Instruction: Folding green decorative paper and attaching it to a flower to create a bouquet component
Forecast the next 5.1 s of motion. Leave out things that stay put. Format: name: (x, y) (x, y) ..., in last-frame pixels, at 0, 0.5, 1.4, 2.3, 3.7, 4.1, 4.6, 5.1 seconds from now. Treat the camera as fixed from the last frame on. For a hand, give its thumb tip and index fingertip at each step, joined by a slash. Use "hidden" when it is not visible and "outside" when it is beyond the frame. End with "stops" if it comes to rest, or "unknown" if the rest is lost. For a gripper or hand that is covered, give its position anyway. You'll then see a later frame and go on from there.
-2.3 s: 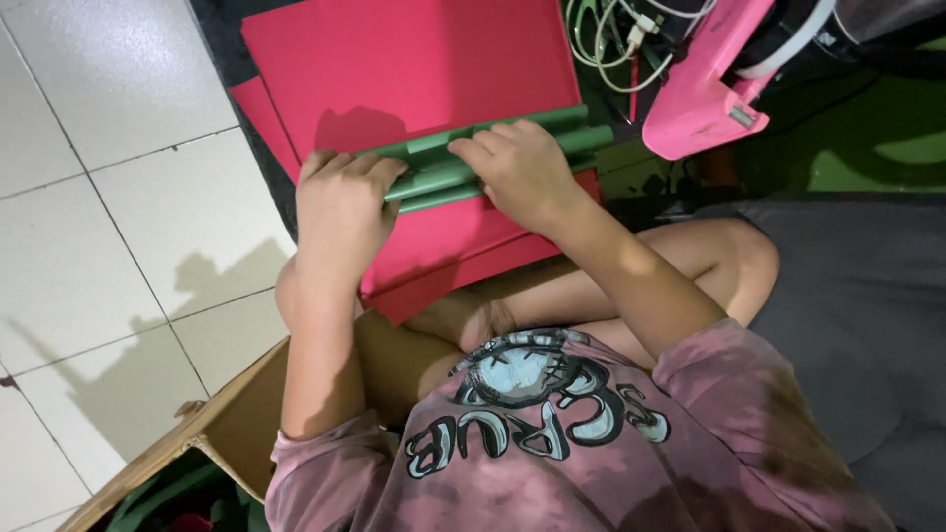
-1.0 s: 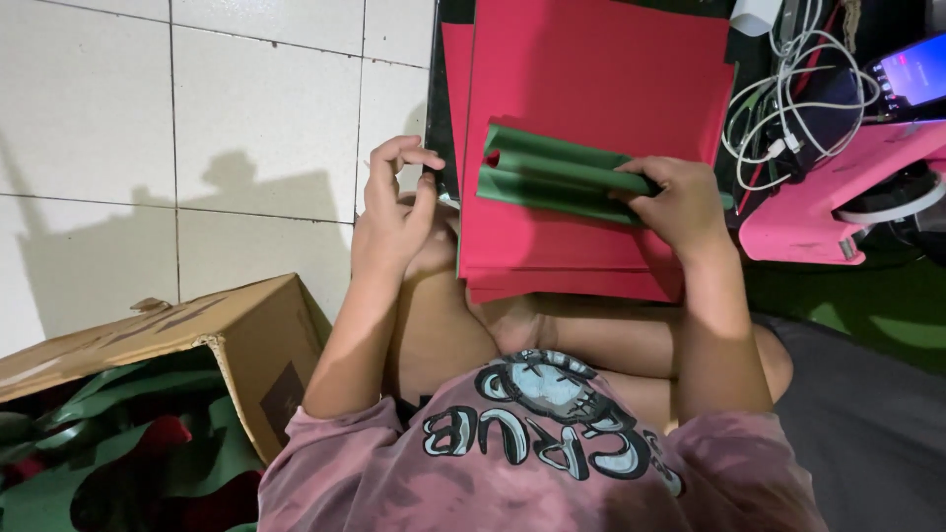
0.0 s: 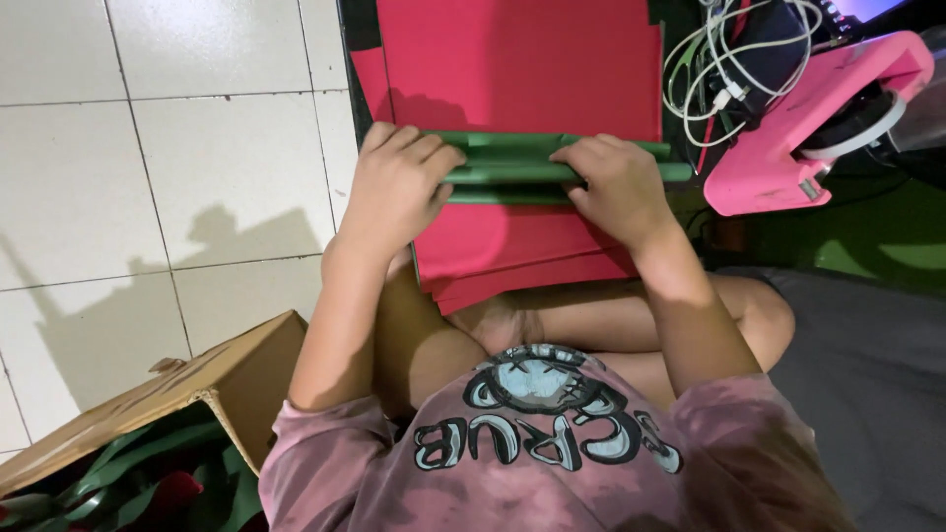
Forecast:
folded green paper with red lining: (547, 168) (548, 156) (552, 156) (549, 150) (560, 161) (567, 162) (551, 162) (552, 161)
left hand: (450, 180)/(456, 157) (452, 181)/(463, 141) (468, 178)/(471, 146) (343, 207)/(323, 219) (359, 205)/(336, 210) (491, 187)/(503, 143) (472, 181)/(476, 164) (464, 172)/(480, 155)
right hand: (574, 181)/(557, 157) (561, 179)/(545, 142) (574, 168)/(560, 137) (573, 171)/(549, 141) (580, 184)/(563, 156) (568, 181)/(558, 159) (576, 183)/(569, 158) (615, 172)/(601, 160)

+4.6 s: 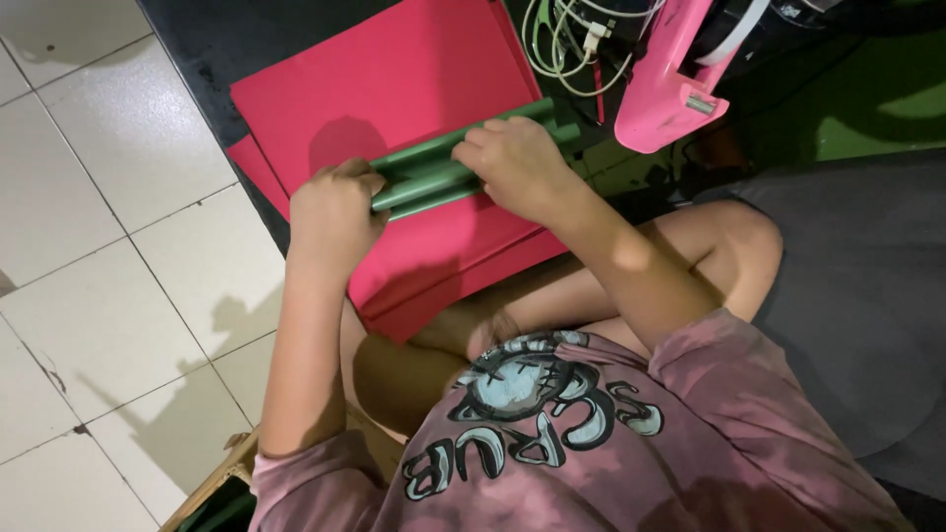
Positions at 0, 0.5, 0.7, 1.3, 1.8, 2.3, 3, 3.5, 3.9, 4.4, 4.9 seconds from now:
folded green paper with red lining: (451, 166) (443, 167) (444, 167) (437, 169) (430, 176) (446, 176) (464, 182) stops
left hand: (383, 211)/(380, 195) (362, 209)/(372, 188) (362, 206)/(373, 190) (361, 210)/(358, 182) (433, 252)/(382, 192) (425, 258)/(393, 211) (373, 252)/(368, 234) (375, 249)/(369, 236) (374, 248)/(369, 235) (375, 244)/(369, 232) (354, 250)/(327, 198)
right hand: (488, 174)/(466, 155) (514, 152)/(492, 146) (508, 157)/(483, 144) (431, 155)/(440, 121) (441, 155)/(451, 122) (386, 208)/(385, 200) (396, 242)/(405, 214) (392, 238)/(398, 215) (386, 231)/(386, 214) (381, 218)/(377, 209) (380, 211)/(379, 217)

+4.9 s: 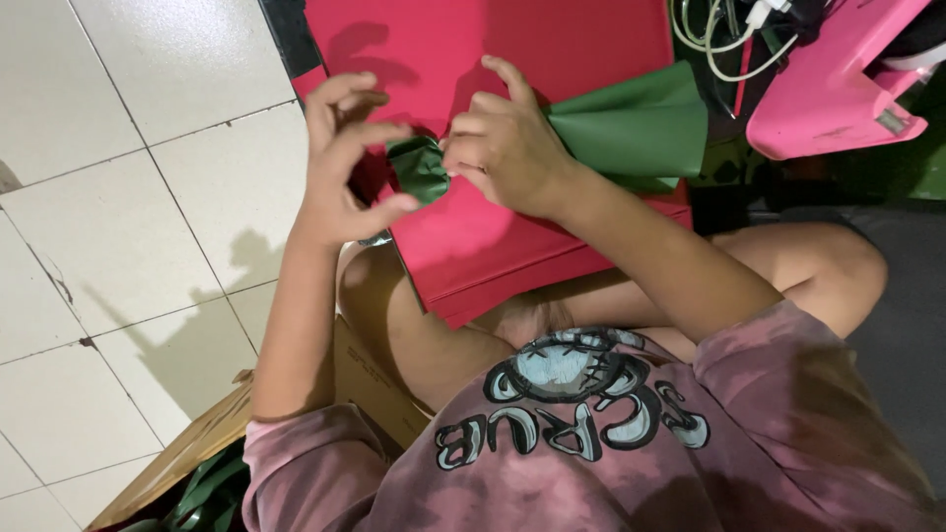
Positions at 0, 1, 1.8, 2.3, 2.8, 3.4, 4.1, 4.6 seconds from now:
folded green paper with red lining: (550, 146) (657, 262) (579, 273) (474, 276) (478, 275) (481, 274) (491, 274) (552, 273)
left hand: (432, 198)/(412, 135) (540, 252)/(536, 225) (498, 286)/(472, 263) (370, 313)/(374, 313) (391, 309)/(381, 313) (413, 302)/(399, 307) (397, 292)/(386, 290) (445, 302)/(435, 286)
right hand: (457, 160)/(455, 167) (593, 266)/(638, 304) (497, 304)/(497, 296) (403, 288)/(413, 286) (409, 287)/(418, 287) (409, 288)/(419, 286) (421, 288)/(432, 286) (485, 254)/(493, 258)

